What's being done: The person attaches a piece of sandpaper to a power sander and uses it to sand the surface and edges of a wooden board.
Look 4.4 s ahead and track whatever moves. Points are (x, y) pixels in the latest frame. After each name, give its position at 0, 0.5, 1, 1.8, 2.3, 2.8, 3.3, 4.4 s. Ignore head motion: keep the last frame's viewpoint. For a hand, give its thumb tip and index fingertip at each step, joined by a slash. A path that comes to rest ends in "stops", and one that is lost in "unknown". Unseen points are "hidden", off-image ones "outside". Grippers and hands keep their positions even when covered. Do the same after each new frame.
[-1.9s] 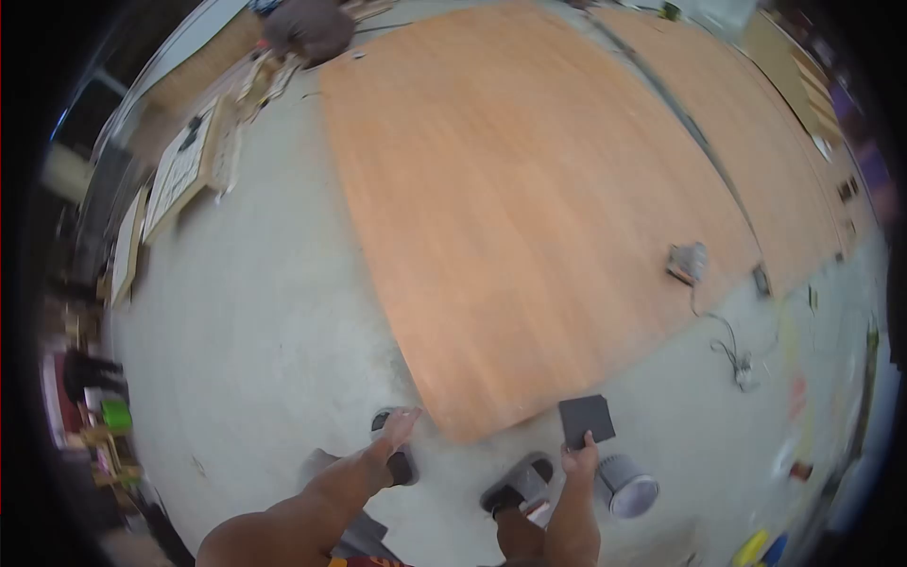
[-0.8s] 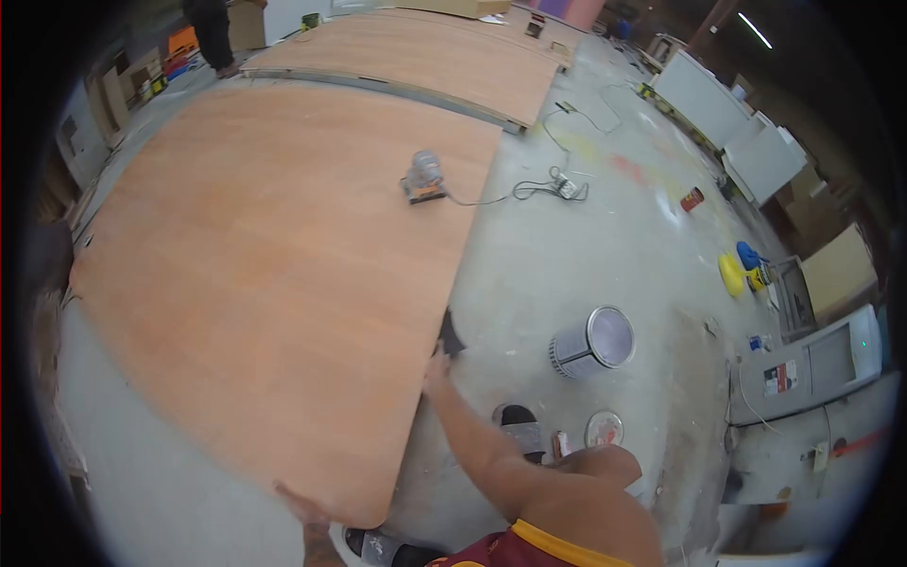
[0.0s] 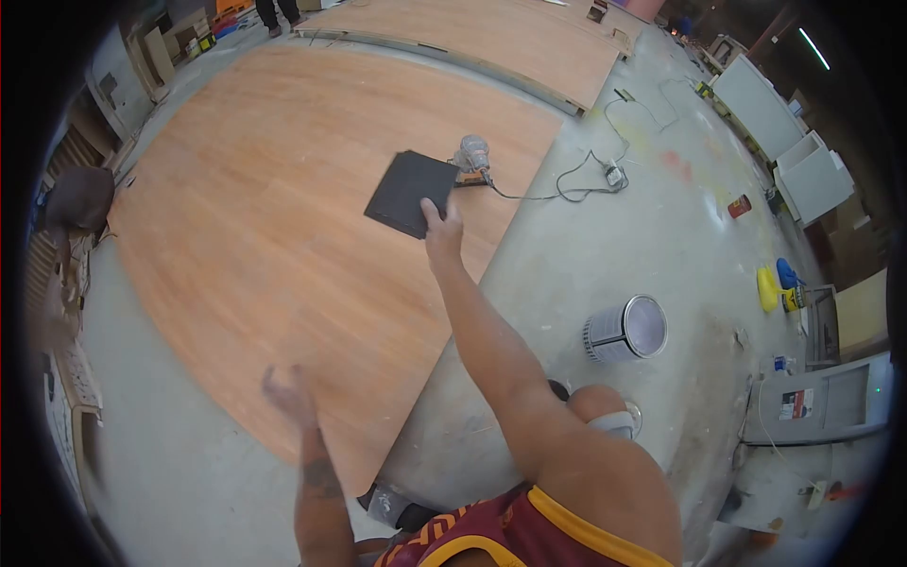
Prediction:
orange and grey power sander: (472, 160) (472, 160) (466, 162) (468, 170) (438, 225) (436, 243) (434, 232) (440, 230)
stack of black sandpaper sheets: (411, 194) (383, 232) (383, 232) (383, 232) (383, 232) (383, 232) (388, 224) (335, 253)
left hand: (295, 362)/(269, 365) (448, 316)/(397, 283) (451, 305)/(396, 273) (337, 315)/(295, 303) (340, 326)/(291, 302) (334, 230)/(321, 238) (374, 229)/(356, 237) (368, 193)/(373, 203)
right hand: (427, 198)/(434, 196) (536, 187)/(545, 192) (455, 151)/(467, 135) (472, 185)/(479, 153) (446, 248)/(449, 214) (447, 267)/(443, 236) (451, 252)/(452, 223) (453, 201)/(456, 188)

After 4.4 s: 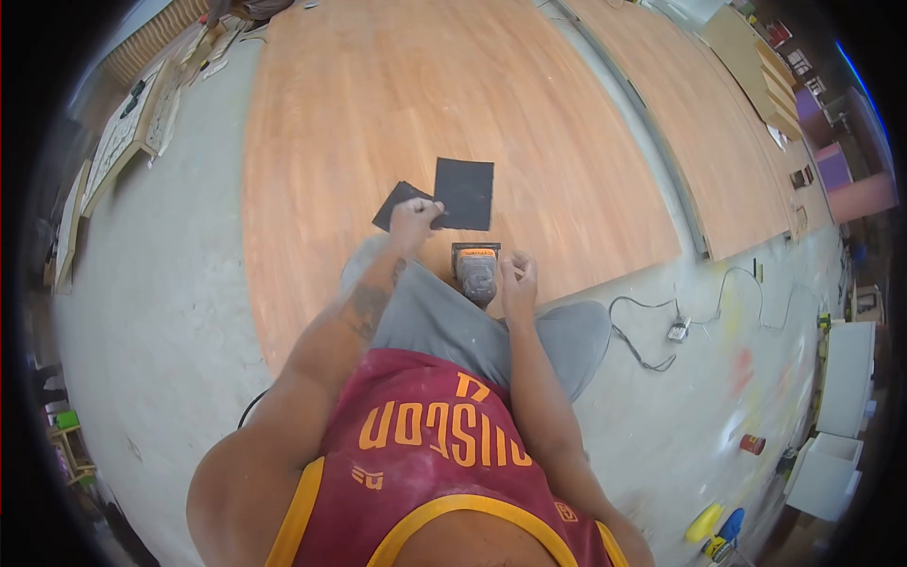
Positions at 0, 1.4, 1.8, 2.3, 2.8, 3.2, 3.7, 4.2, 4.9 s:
orange and grey power sander: (476, 271) (473, 268) (475, 268) (473, 277) (472, 246) (463, 252) (463, 336) (441, 343) (462, 346)
single black sandpaper sheet: (463, 193) (534, 242) stops
worn dusty sandpaper sheet: hidden hidden hidden hidden hidden hidden (472, 296) (446, 309) (465, 318)
left hand: (440, 201)/(439, 210) (470, 251)/(453, 256) (472, 253)/(457, 258) (472, 254)/(457, 257) (464, 233)/(464, 233) (427, 218)/(463, 223) (431, 307)/(463, 311) (412, 299)/(444, 305) (425, 326)/(451, 312)
right hand: (504, 258)/(521, 247) (484, 250)/(492, 258) (483, 255)/(493, 260) (475, 251)/(472, 262) (474, 235)/(462, 238) (476, 253)/(468, 243) (508, 338)/(481, 326) (483, 320)/(466, 311) (476, 329)/(466, 316)

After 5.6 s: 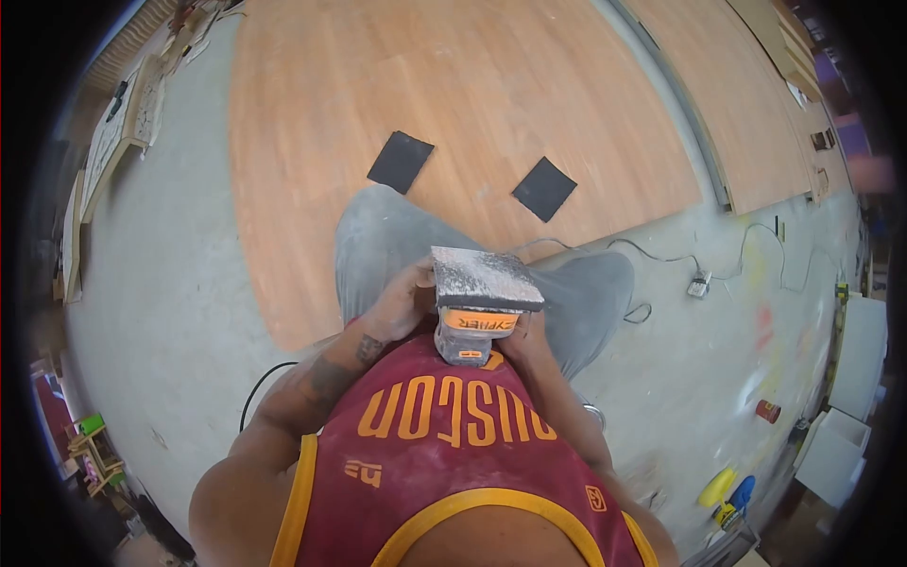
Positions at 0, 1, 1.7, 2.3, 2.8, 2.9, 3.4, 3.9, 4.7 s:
orange and grey power sander: (478, 309) (499, 343) (493, 332) (483, 313) (454, 290) (438, 284) (417, 274) (460, 282) (437, 293)
single black sandpaper sheet: (544, 189) (544, 189) (544, 189) (544, 189) (544, 189) (544, 189) (535, 165) (482, 173) (465, 195)
worn dusty sandpaper sheet: (485, 276) (555, 327) (545, 317) (708, 305) (688, 394) stops
left hand: (432, 268)/(463, 255) (493, 354)/(523, 262) (484, 351)/(507, 256) (475, 297)/(489, 249) (428, 260)/(453, 234) (413, 258)/(436, 229) (391, 250)/(405, 231) (429, 241)/(459, 247) (426, 227)/(444, 231)
right hand: (483, 295)/(484, 270) (563, 321)/(553, 300) (553, 310)/(560, 289) (730, 310)/(732, 293) (643, 229)/(644, 226) (594, 187)/(596, 187) (538, 179)/(540, 184) (506, 200)/(507, 187) (466, 244)/(477, 226)

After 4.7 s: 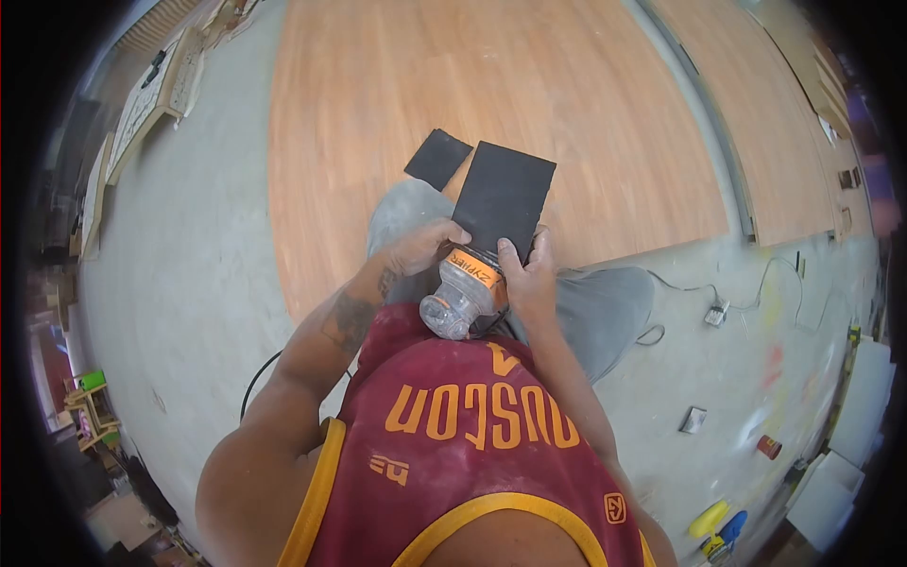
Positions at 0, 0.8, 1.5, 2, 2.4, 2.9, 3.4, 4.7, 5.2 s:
orange and grey power sander: (466, 291) (485, 301) (477, 303) (470, 304) (476, 303) stops
single black sandpaper sheet: (503, 198) (522, 207) (514, 213) (499, 219) (505, 216) (506, 220) (510, 220) stops
left hand: (461, 225)/(478, 231) (475, 235)/(476, 235) (458, 241)/(451, 238) (449, 246)/(442, 254) (458, 243)/(448, 247) (460, 241)/(455, 247) (461, 243)/(454, 243) (455, 244)/(468, 236) (479, 247)/(482, 249)
right hand: (500, 246)/(513, 229) (520, 244)/(526, 224) (514, 256)/(516, 247) (519, 265)/(525, 273) (524, 264)/(527, 272) (524, 264)/(526, 272) (532, 267)/(530, 278) (509, 250)/(507, 239) (506, 257)/(506, 239)

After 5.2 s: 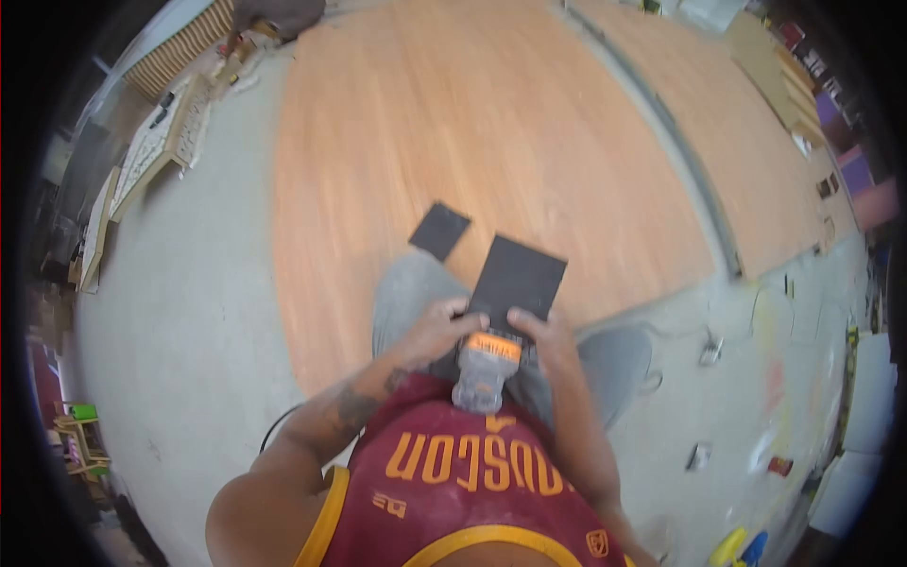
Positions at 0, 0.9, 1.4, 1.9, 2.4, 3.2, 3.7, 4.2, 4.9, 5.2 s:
orange and grey power sander: (486, 370) (487, 365) (490, 366) (495, 366) (495, 364) (480, 304) (494, 257) (462, 306) (497, 327) (499, 327)
single black sandpaper sheet: (516, 286) (517, 287) (519, 290) (527, 291) (526, 293) (427, 241) (403, 168) (418, 276) (476, 290) (481, 289)
left hand: (486, 314)/(488, 316) (468, 340)/(481, 330) (470, 343)/(486, 326) (473, 342)/(466, 336) (471, 343)/(470, 329) (437, 264)/(446, 258) (360, 254)/(360, 226) (434, 338)/(431, 273) (494, 347)/(484, 302) (493, 333)/(487, 303)
right hand: (510, 322)/(509, 306) (508, 312)/(509, 299) (511, 315)/(512, 307) (518, 320)/(520, 304) (517, 324)/(522, 306) (552, 311)/(534, 305) (524, 276)/(485, 249) (477, 337)/(507, 299) (491, 377)/(532, 335) (491, 379)/(528, 339)

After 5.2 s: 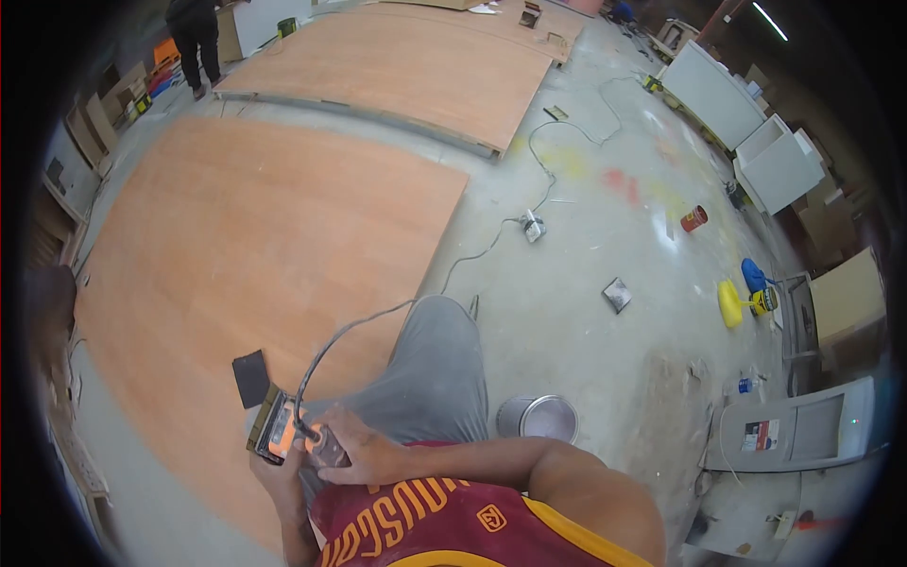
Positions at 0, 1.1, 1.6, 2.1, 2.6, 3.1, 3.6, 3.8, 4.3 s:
orange and grey power sander: (293, 430) (303, 441) (340, 457) (341, 466) (341, 483) stops
single black sandpaper sheet: (261, 418) (276, 413) (316, 419) (320, 430) (323, 449) stops
left hand: (296, 437)/(277, 420) (307, 453)/(283, 405) (327, 470)/(314, 420) (330, 474)/(315, 427) (334, 504)/(320, 443) (313, 467)/(311, 445) (313, 464)/(308, 440) stops
right hand: (325, 466)/(314, 418) (444, 436)/(445, 426) (351, 422)/(342, 407) (345, 425)/(332, 407) (353, 449)/(332, 434) (341, 460)/(316, 440) (337, 451)/(316, 433) stops

